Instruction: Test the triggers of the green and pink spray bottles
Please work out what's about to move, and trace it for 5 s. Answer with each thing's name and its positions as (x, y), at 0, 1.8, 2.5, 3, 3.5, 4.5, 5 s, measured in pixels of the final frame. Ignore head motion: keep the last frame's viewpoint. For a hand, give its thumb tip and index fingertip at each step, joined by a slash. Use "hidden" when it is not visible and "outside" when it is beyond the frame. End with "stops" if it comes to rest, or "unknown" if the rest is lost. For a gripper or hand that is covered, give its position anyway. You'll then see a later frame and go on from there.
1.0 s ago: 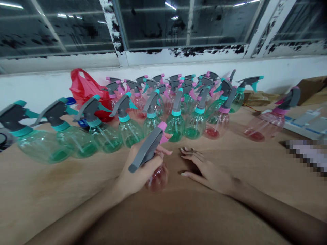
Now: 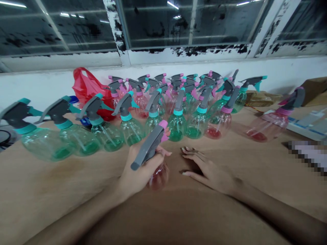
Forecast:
pink spray bottle with grey head: (156, 163) hidden (156, 164) (156, 164) (199, 149) (255, 129) (245, 116)
right hand: (187, 175)/(183, 157) (187, 175)/(182, 157) (186, 174)/(183, 157) (187, 175)/(183, 157) (190, 186)/(184, 156) (252, 142)/(259, 124) (241, 122)/(247, 113)

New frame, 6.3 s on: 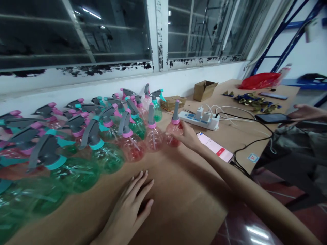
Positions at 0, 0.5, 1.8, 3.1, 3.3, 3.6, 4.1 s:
pink spray bottle with grey head: (175, 129) (177, 162) outside outside outside outside outside
left hand: (149, 200)/(154, 182) (145, 199)/(147, 180) outside outside outside outside outside
right hand: (169, 134)/(175, 123) (170, 181)/(177, 160) outside outside/(76, 233) outside/(77, 232) outside/(78, 231) outside/(79, 229)

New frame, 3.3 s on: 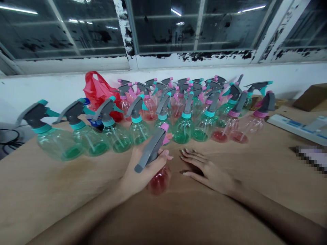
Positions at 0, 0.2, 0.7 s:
left hand: (169, 151)/(172, 160) (167, 150)/(171, 154) (168, 149)/(169, 137)

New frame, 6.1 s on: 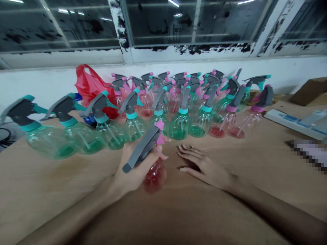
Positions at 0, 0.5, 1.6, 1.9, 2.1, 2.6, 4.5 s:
pink spray bottle with grey head: (151, 166) hidden (154, 167) (155, 166) (154, 167) (153, 165) (241, 150)

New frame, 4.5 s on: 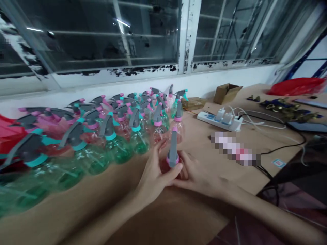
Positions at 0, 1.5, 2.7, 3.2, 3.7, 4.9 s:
pink spray bottle with grey head: (174, 163) (198, 128) stops
left hand: (177, 164)/(167, 142) (186, 159)/(190, 147) outside outside unknown
right hand: (170, 185)/(171, 161) (198, 140)/(204, 125) outside outside outside/(18, 237) (119, 220)/(117, 192)

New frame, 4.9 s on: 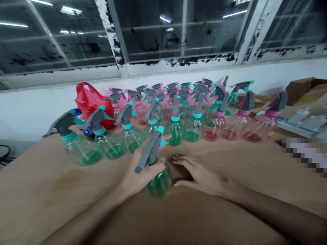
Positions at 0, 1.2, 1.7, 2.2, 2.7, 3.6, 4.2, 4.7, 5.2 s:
green spray bottle with grey head: (156, 170) (157, 171) (157, 171) (157, 171) (157, 171) (157, 170) (157, 170) (156, 177) (157, 176)
left hand: (163, 157)/(169, 138) (165, 159)/(172, 139) (165, 158)/(171, 152) (165, 159)/(171, 149) unknown

